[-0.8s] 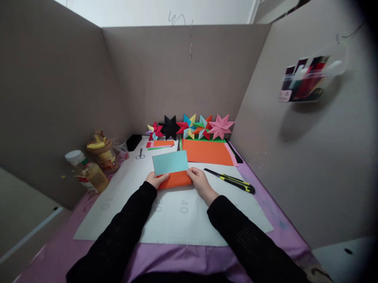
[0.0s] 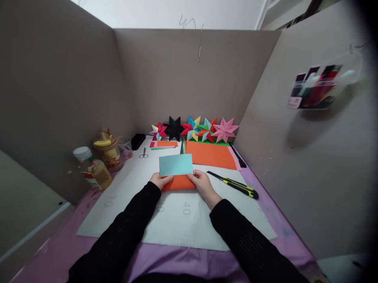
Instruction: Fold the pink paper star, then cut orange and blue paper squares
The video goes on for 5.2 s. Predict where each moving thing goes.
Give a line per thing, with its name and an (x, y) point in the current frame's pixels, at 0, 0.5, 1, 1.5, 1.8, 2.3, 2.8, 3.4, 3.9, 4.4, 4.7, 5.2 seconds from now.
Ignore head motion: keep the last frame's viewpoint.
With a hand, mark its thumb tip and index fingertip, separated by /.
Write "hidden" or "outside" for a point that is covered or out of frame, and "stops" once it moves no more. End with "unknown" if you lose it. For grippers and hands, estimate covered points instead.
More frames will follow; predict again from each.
black and yellow utility knife: (236, 185) (236, 185) (236, 185) (236, 185) (236, 185) (237, 184) (215, 178) (216, 182) (220, 192) (220, 192) (219, 193) (213, 193)
left hand: (174, 176)/(172, 176) (181, 193)/(182, 185) (189, 204)/(185, 186) (179, 204)/(178, 185) (170, 202)/(166, 186) (181, 191)/(181, 172) (182, 188)/(182, 173) (183, 185)/(183, 175) (181, 181)/(181, 172) (181, 181)/(181, 171) unknown
right hand: (189, 174)/(193, 179) (188, 175)/(192, 180) (192, 175)/(190, 173) (175, 204)/(179, 185) (183, 202)/(187, 187) (219, 181)/(219, 174) (205, 177)/(197, 172) (218, 184)/(208, 176) (225, 195)/(214, 186) (224, 194)/(212, 185) (224, 194)/(212, 186) (215, 194)/(204, 185)

